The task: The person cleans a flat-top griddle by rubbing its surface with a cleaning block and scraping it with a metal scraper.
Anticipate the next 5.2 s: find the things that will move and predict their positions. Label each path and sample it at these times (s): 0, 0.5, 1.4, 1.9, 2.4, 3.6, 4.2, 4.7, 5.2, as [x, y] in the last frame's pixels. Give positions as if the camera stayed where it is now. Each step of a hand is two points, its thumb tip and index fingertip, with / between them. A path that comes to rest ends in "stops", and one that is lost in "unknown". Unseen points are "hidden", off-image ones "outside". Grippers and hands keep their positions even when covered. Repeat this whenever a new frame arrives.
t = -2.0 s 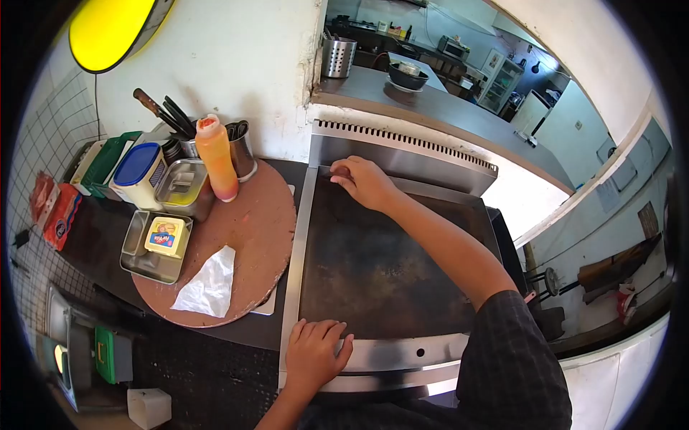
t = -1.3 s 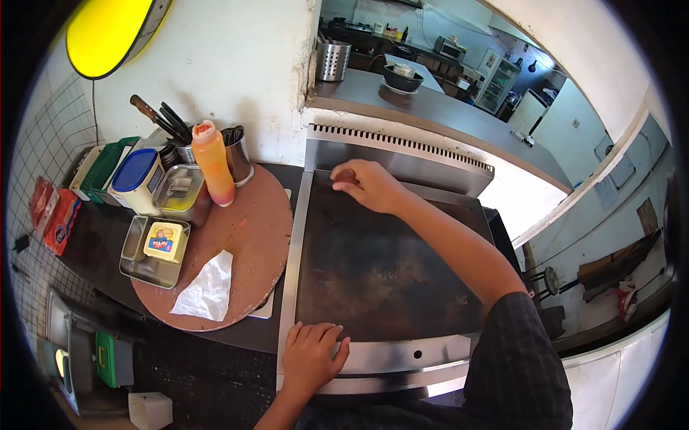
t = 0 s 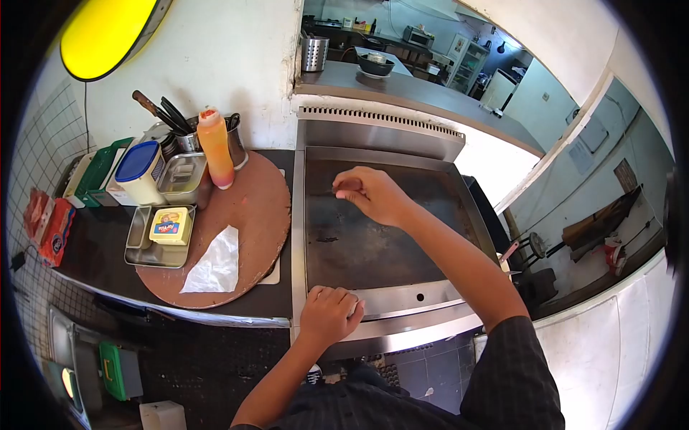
metal scraper with wooden handle: [344, 187] [330, 242] [341, 173] [342, 213] [350, 300] [325, 222] [443, 205] [400, 193] [386, 190]
left hand: [358, 300]/[352, 301] [346, 304]/[344, 303] [317, 300]/[326, 309] [322, 299]/[328, 308] [323, 298]/[328, 308] [337, 299]/[337, 305] [338, 299]/[337, 307] unknown
right hand: [343, 200]/[338, 190] [339, 249]/[332, 241] [338, 181]/[338, 175] [346, 222]/[344, 216] [362, 316]/[354, 304] [326, 229]/[330, 224] [443, 197]/[449, 192] [396, 202]/[404, 202] [384, 202]/[391, 197]

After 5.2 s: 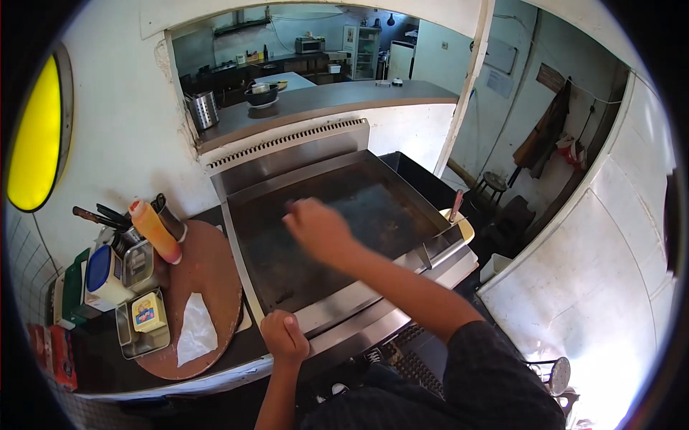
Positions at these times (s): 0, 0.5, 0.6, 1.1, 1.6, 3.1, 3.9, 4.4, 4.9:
metal scraper with wooden handle: [291, 207] [412, 187] [402, 192] [271, 261] [338, 187] [264, 185] [236, 183] [226, 227] [276, 316]
left hand: [291, 318]/[295, 325] [292, 318]/[296, 326] [292, 318]/[295, 326] [291, 318]/[295, 325] [291, 318]/[295, 325] [295, 302]/[295, 313] [295, 300]/[294, 311] [286, 316]/[291, 323] [245, 348]/[274, 336]
right hand: [292, 218]/[299, 211] [407, 193]/[412, 192] [397, 199]/[402, 196] [282, 268]/[284, 257] [335, 164]/[343, 161] [270, 164]/[277, 163] [228, 166]/[232, 163] [229, 233]/[228, 225] [287, 319]/[275, 316]

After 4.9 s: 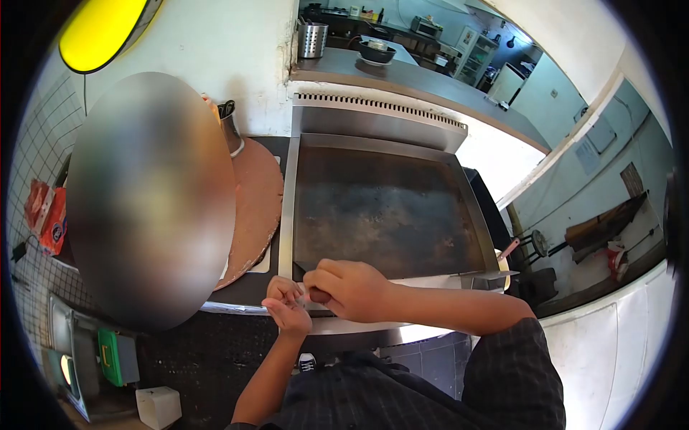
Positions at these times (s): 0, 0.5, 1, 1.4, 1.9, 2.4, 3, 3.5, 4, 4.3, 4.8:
metal scraper with wooden handle: [312, 286] [347, 258] [379, 240] [448, 196] [463, 175] [444, 173] [391, 156] [422, 159] [404, 171] [397, 167] [393, 172]
left hand: [260, 303]/[294, 300] [265, 300]/[294, 297] [271, 297]/[297, 300] [275, 298]/[296, 301] [289, 296]/[301, 302] [292, 294]/[304, 302] [293, 292]/[305, 300] [297, 292]/[307, 302] [300, 291]/[310, 302] [316, 283]/[318, 296] [322, 283]/[323, 296]
right hand: [321, 293]/[311, 286] [351, 269]/[353, 254] [399, 223]/[408, 214] [479, 191]/[477, 190] [484, 170]/[480, 170] [457, 180]/[453, 177] [406, 156]/[398, 154] [436, 160]/[429, 156] [411, 174]/[416, 176] [402, 174]/[408, 179] [397, 176]/[402, 180]

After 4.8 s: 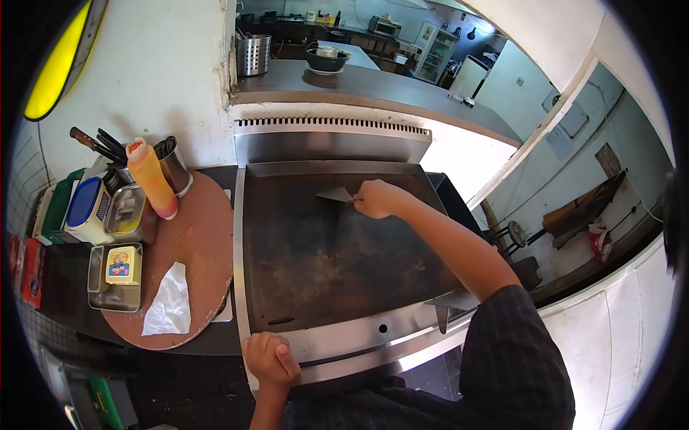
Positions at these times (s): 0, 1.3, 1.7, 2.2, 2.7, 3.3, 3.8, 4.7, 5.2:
metal scraper with wooden handle: [350, 198] [357, 192] [358, 190] [357, 185] [363, 193] [352, 188] [347, 181] [357, 181] [360, 183]
left hand: [281, 343]/[285, 352] [290, 340]/[289, 346] [289, 339]/[289, 345] [291, 339]/[290, 345] [291, 336]/[290, 342] [290, 333]/[289, 338] unknown
right hand: [355, 202]/[362, 204] [366, 195]/[372, 197] [366, 191]/[372, 191] [368, 190]/[373, 190] [371, 193]/[377, 193] [363, 188]/[369, 189] [358, 192]/[366, 193] [365, 179]/[370, 181] [370, 183]/[377, 184]

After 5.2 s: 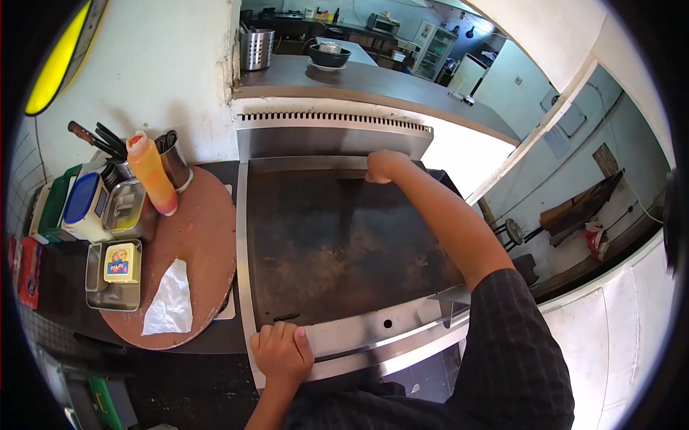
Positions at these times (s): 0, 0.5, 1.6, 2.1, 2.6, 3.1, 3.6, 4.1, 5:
metal scraper with wooden handle: [364, 178] [360, 178] [356, 180] [347, 176] [354, 178] [359, 177] [353, 179] [346, 174] [394, 190]
right hand: [374, 179]/[381, 180] [371, 179]/[375, 181] [368, 181]/[370, 185] [361, 184]/[363, 188] [368, 179]/[372, 183] [370, 180]/[374, 182] [368, 181]/[369, 183] [361, 182]/[361, 185] [398, 188]/[412, 185]

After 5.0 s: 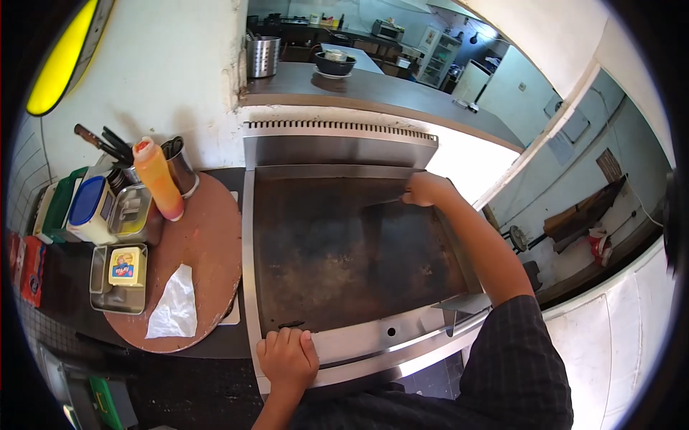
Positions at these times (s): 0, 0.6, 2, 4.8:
metal scraper with wooden handle: [399, 199] [454, 235] [467, 261] [367, 185]
right hand: [403, 197]/[417, 194] [463, 237]/[464, 233] [473, 267]/[476, 269] [372, 186]/[379, 182]

